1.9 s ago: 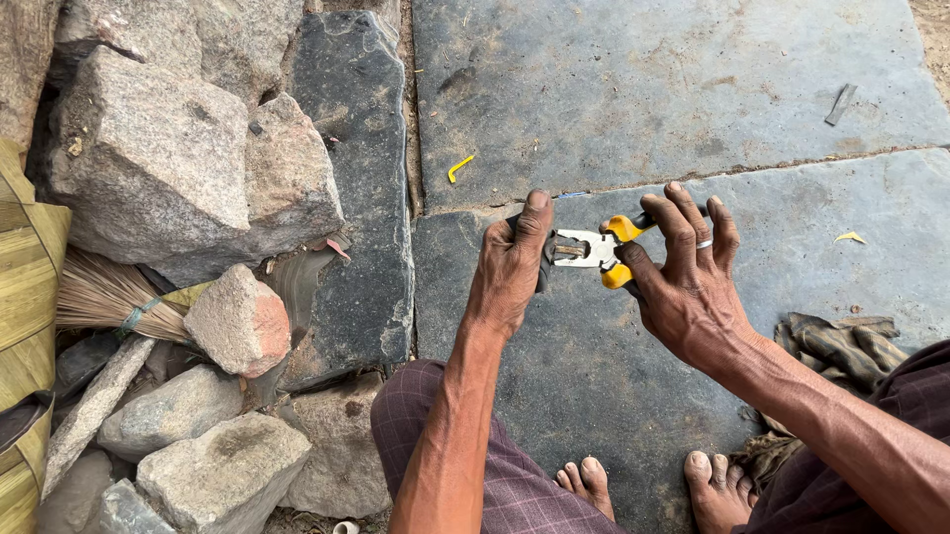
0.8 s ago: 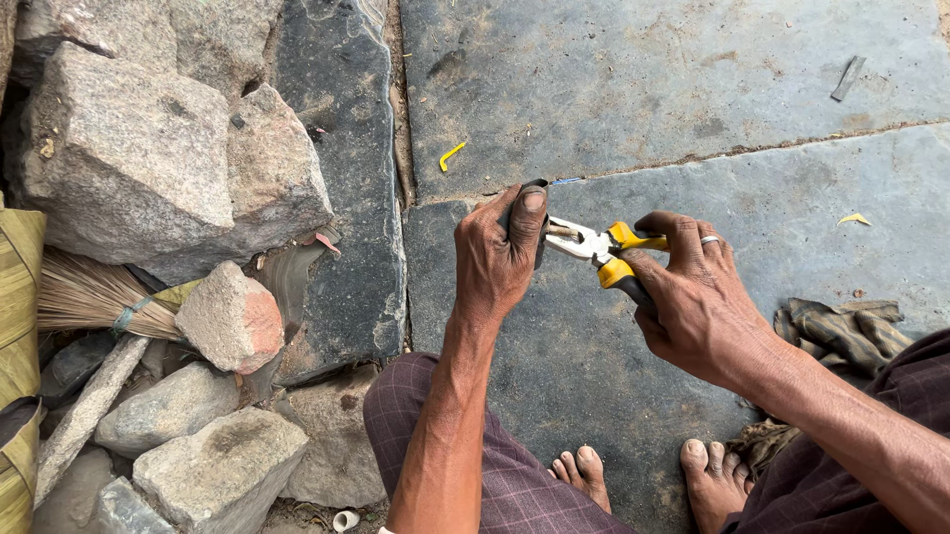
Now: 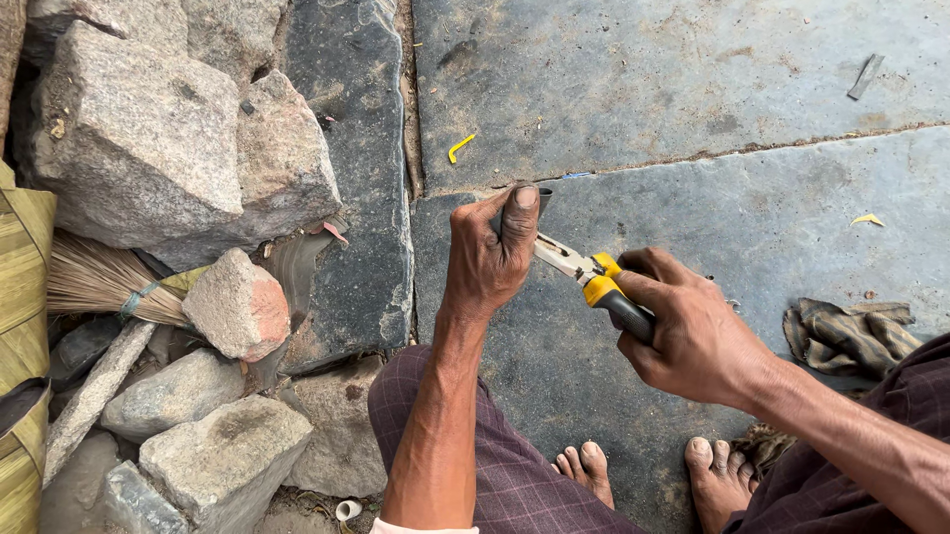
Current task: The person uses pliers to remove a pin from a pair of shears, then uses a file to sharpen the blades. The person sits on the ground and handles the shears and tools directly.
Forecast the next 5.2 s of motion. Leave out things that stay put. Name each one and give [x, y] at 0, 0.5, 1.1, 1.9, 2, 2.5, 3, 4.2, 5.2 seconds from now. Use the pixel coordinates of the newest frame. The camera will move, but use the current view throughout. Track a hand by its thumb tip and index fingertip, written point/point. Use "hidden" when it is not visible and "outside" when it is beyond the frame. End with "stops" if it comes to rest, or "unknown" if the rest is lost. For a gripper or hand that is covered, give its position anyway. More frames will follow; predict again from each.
yellow and black pliers: [600, 282] [602, 276] [599, 291] [608, 307] [605, 298] [650, 213] [691, 198] [705, 226] [644, 243]
black rubber tube piece: [522, 212] [518, 211] [512, 214] [537, 235] [540, 241] [514, 204] [608, 247] [613, 252] [544, 202]
brass valve stem: [548, 246] [548, 244] [535, 249] [554, 276] [552, 266] [538, 215] [603, 253] [642, 248] [584, 208]
round metal washer: hidden hidden hidden hidden hidden [524, 212] hidden hidden [567, 203]
left hand: [526, 194]/[529, 232] [525, 184]/[523, 240] [514, 187]/[514, 240] [552, 221]/[527, 267] [569, 226]/[581, 254] [491, 193]/[542, 201] [653, 255]/[638, 212] [611, 228]/[651, 246] [534, 206]/[553, 192]
right hand: [629, 332]/[603, 287] [620, 316]/[621, 280] [618, 356]/[586, 322] [660, 331]/[602, 327] [642, 317]/[595, 318] [658, 271]/[616, 220] [653, 238]/[658, 219] [660, 252]/[675, 221] [666, 296]/[644, 240]

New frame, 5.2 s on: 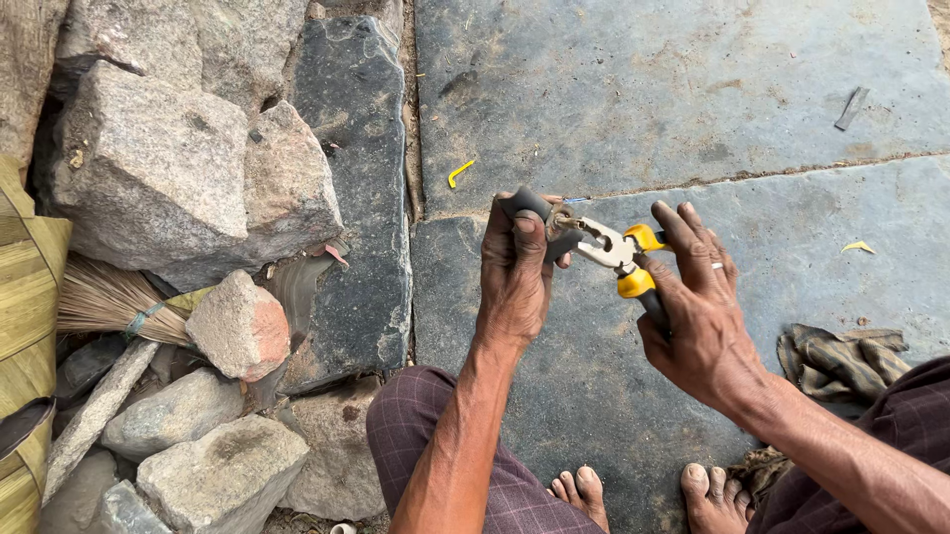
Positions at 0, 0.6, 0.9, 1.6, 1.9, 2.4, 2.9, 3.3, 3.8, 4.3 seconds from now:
yellow and black pliers: [635, 260] [627, 258] [627, 264] [619, 266] [605, 277] [589, 300] [617, 258] [607, 255] [598, 267] [601, 289]
black rubber tube piece: [537, 220] [540, 228] [540, 230] [541, 231] [519, 237] [506, 250] [531, 250] [535, 249] [502, 233] [503, 219]
brass valve stem: [576, 225] [584, 237] [584, 240] [570, 249] [560, 257] [546, 237] [554, 247] [553, 223] [526, 238] [523, 231]
round metal washer: [560, 221] hidden hidden hidden hidden hidden [543, 244] [542, 232] [529, 229] [516, 227]
left hand: [527, 224]/[546, 210] [551, 234]/[563, 220] [553, 237]/[560, 226] [520, 226]/[571, 207] [522, 223]/[569, 228] [512, 232]/[537, 245] [522, 218]/[567, 239] [504, 214]/[558, 212] [495, 236]/[522, 235] [488, 222]/[507, 249]
right hand: [657, 311]/[634, 257] [640, 306]/[631, 246] [643, 298]/[634, 254] [633, 290]/[626, 259] [611, 309]/[610, 275] [624, 366]/[585, 324] [634, 276]/[625, 262] [624, 283]/[611, 254] [625, 325]/[588, 291] [612, 342]/[593, 321]

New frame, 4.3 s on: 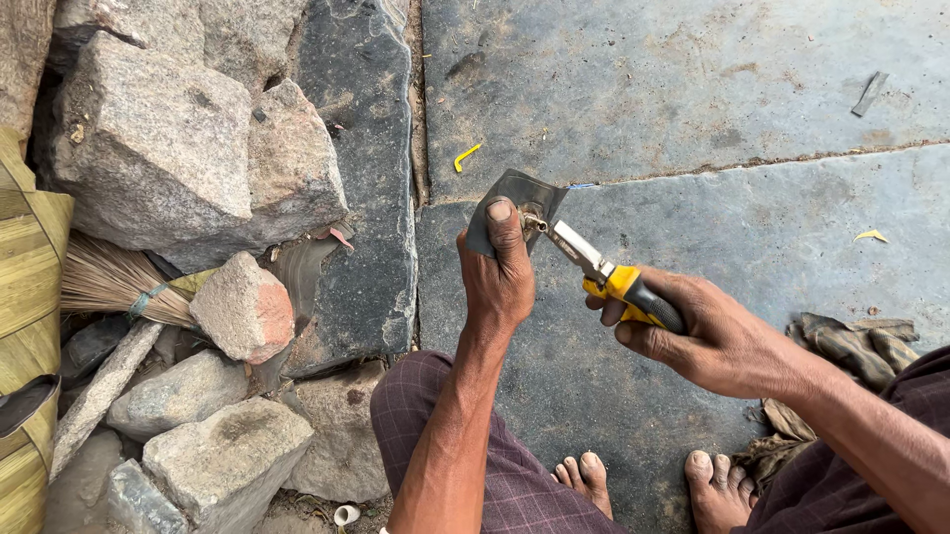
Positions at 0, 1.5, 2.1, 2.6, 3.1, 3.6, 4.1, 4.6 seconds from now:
yellow and black pliers: [615, 282] [598, 297] [584, 294] [588, 287] [651, 276] [635, 341] stops
black rubber tube piece: [515, 209] [505, 228] [502, 224] [489, 224] [519, 210] [544, 210] [613, 213] [624, 213]
brass valve stem: [536, 223] [543, 228] [549, 220] [539, 209] [532, 200] [574, 222] [613, 248] [620, 249]
round metal washer: [528, 218] [531, 230] [530, 223] [567, 189] [610, 248] [589, 308] stops
left hand: [501, 213]/[518, 240] [497, 194]/[527, 213] [499, 198]/[528, 220] [474, 198]/[510, 217] [511, 194]/[538, 199] [559, 227]/[559, 202] [607, 239]/[594, 216] [612, 242]/[605, 224]
right hand: [624, 336]/[605, 315] [588, 340]/[607, 326] [599, 332]/[591, 333] [701, 304]/[638, 315] [675, 314]/[661, 298] [619, 310]/[624, 266] [609, 281]/[637, 178] [630, 287]/[641, 222]

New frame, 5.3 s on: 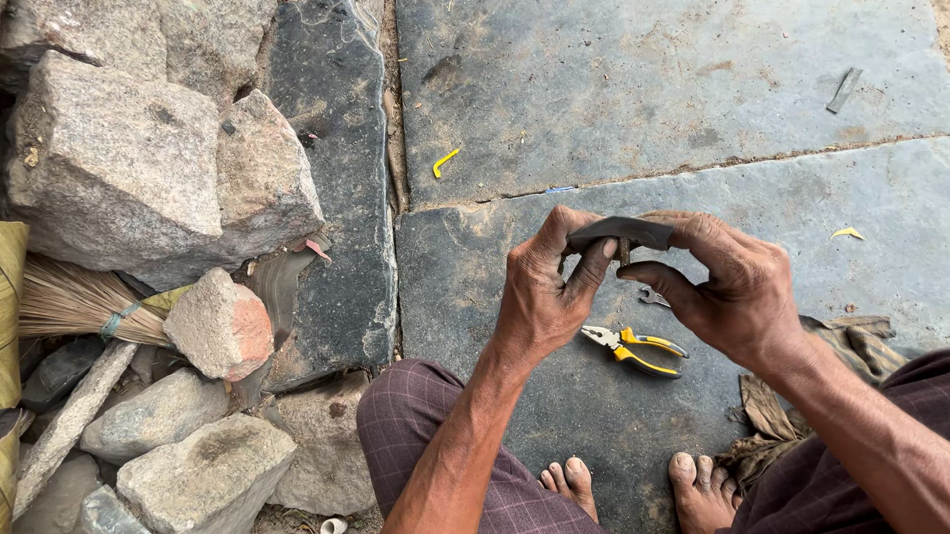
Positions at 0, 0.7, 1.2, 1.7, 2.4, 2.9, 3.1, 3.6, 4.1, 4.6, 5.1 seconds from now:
black rubber tube piece: [620, 233] [697, 232] [638, 285] outside outside stops
brass valve stem: [623, 252] [593, 244] [573, 239] [481, 177] [543, 213] [591, 221] [592, 221] [599, 220] [600, 224] [607, 230] [616, 230]
small metal nut: [691, 288] [691, 288] [691, 288] [691, 288] [661, 242] [640, 210] [633, 197] [601, 220] [596, 230] hidden hidden
left hand: [616, 245]/[605, 231] [573, 225]/[601, 203] [559, 236]/[567, 226] [473, 175]/[479, 184] [534, 216]/[541, 207] [584, 231]/[578, 223] [587, 229]/[582, 229] [587, 227]/[585, 231] [593, 231]/[586, 231] [606, 236]/[595, 229] [608, 234]/[598, 230]
right hand: [632, 273]/[640, 222] [702, 262]/[707, 238] [628, 321]/[637, 300] [924, 119]/outside [708, 282]/[701, 280] [653, 219]/[641, 202] [647, 199]/[638, 188] [626, 224]/[617, 205] [619, 236]/[613, 218] [619, 213]/[640, 249] [627, 213]/[660, 240]

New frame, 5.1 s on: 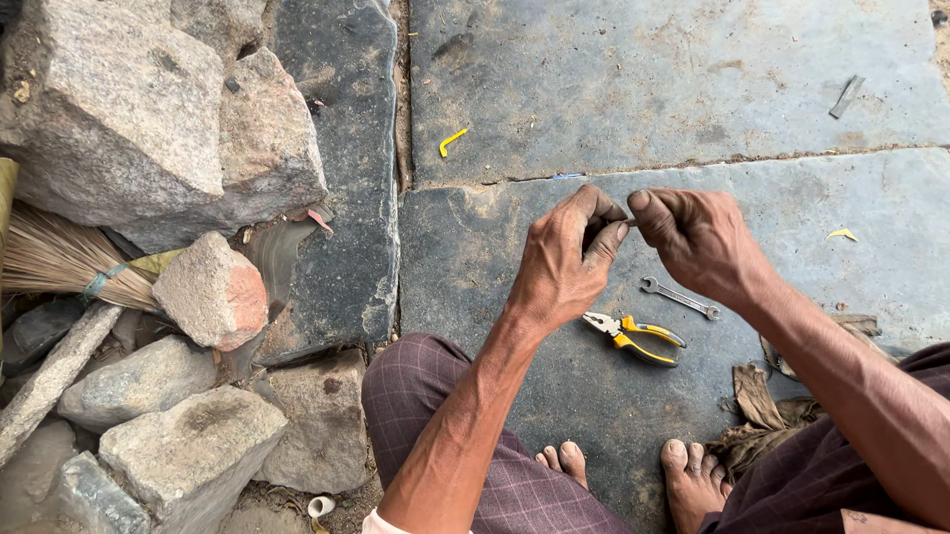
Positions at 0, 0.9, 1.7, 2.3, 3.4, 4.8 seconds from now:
brass valve stem: [628, 223] [628, 228] [632, 235] [632, 237] [639, 244] hidden
left hand: [624, 224]/[613, 220] [626, 232]/[615, 227] [626, 238]/[614, 236] [627, 247]/[615, 245] [631, 247]/[620, 250] outside
right hand: [638, 207]/[668, 236] [632, 208]/[634, 153] [633, 203]/[614, 196] [635, 209]/[620, 203] [650, 216]/[628, 192] outside

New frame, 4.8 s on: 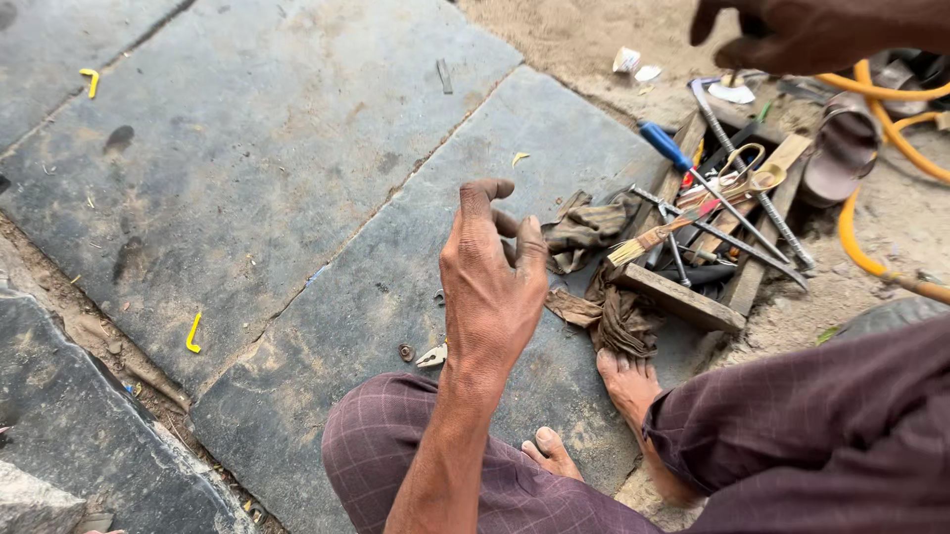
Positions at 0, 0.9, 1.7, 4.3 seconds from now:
wooden-handled brush: [650, 239] [650, 239] [603, 166] hidden
left hand: [533, 218]/[507, 187] [527, 242]/[515, 223] [558, 238]/[544, 189] unknown
right hand: [707, 67]/[697, 45] [673, 185]/[623, 159] [663, 191]/[637, 169] [780, 300]/[783, 276]

